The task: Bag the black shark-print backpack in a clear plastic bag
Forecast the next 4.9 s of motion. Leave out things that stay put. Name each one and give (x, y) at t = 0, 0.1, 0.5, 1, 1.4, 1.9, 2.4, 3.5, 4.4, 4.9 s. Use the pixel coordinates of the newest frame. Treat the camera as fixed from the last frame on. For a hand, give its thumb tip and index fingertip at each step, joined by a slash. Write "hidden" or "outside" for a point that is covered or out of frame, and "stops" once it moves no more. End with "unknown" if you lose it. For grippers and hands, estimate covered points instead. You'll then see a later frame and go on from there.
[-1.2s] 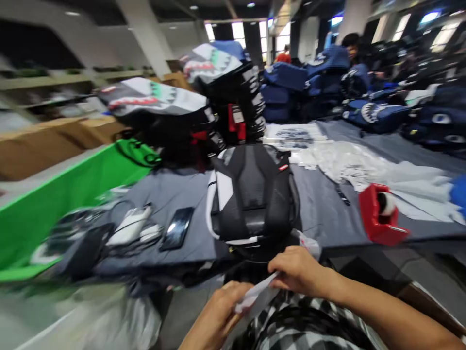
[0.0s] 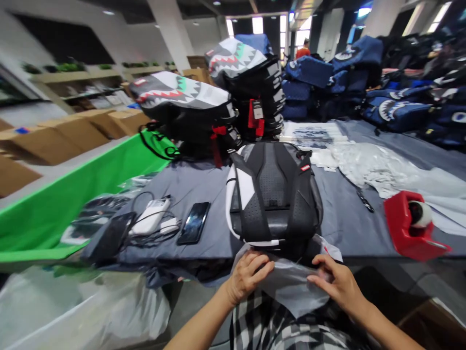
black and white backpack: (272, 194) (272, 194) (272, 194) (276, 198) (275, 198) (276, 201) (277, 199) (288, 157) (283, 170) (275, 181)
translucent white plastic wrap: (290, 280) (289, 278) (294, 264) (290, 263) (284, 264) hidden hidden (300, 185) (294, 216) (286, 237)
right hand: (308, 273)/(310, 265) (315, 270)/(318, 273) (312, 242)/(310, 245) (306, 264)/(300, 257) (302, 263)/(306, 266) (301, 256)/(305, 261) (301, 239)/(302, 248) (332, 164)/(336, 178) (322, 206)/(317, 212) (306, 234)/(298, 231)

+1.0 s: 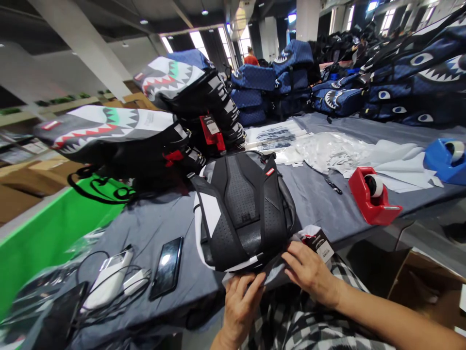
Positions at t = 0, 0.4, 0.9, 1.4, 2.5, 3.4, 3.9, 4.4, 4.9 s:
black and white backpack: (242, 212) (243, 212) (245, 215) (246, 212) (226, 175) (231, 188) (239, 195) stops
translucent white plastic wrap: (275, 272) (271, 275) hidden hidden (242, 202) (256, 230) (266, 246) (269, 246) (269, 250)
right hand: (289, 268)/(282, 263) (288, 266)/(292, 268) (285, 260)/(291, 263) (280, 244)/(283, 252) (267, 173)/(278, 183) (280, 211)/(278, 217) (285, 236)/(277, 236) (283, 234)/(277, 235) (284, 241)/(284, 243)

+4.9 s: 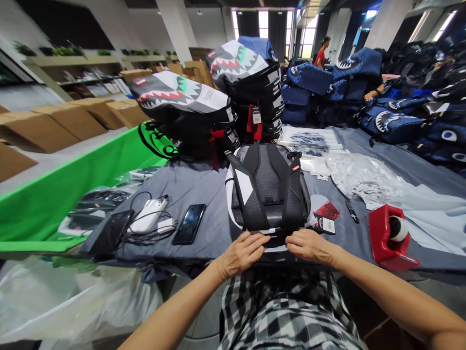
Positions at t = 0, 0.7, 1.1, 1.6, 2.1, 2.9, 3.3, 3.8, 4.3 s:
translucent white plastic wrap: (275, 249) (276, 248) (275, 250) (289, 245) (291, 245) (291, 246) (289, 246) (279, 242) (274, 247)
left hand: (262, 252)/(264, 253) (254, 251)/(255, 254) (253, 257)/(256, 258) (289, 248)/(284, 255) (285, 253)/(281, 258) (282, 254)/(279, 258) (283, 255)/(280, 259) (285, 256)/(281, 256) (251, 243)/(259, 243)
right hand: (291, 247)/(289, 248) (298, 237)/(297, 240) (298, 246)/(297, 247) (305, 249)/(301, 245) (303, 236)/(302, 241) (300, 233)/(300, 237) (300, 230)/(297, 236) (288, 251)/(283, 245) (285, 247)/(285, 244)

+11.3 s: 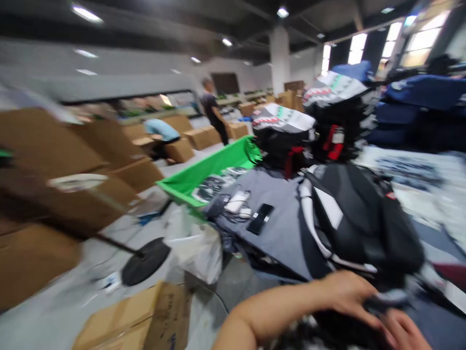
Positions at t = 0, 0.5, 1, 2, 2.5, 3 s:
black and white backpack: (357, 226) (349, 214) stops
left hand: (383, 331)/(370, 313) (388, 322)/(376, 309) (393, 326)/(377, 310) (381, 302)/(375, 310) (373, 300)/(376, 288) (374, 306)/(395, 304)
right hand: (361, 285)/(359, 283) (385, 307)/(382, 316) (388, 314)/(381, 320) (375, 298)/(372, 303) (387, 307)/(384, 319) (413, 323)/(401, 312)

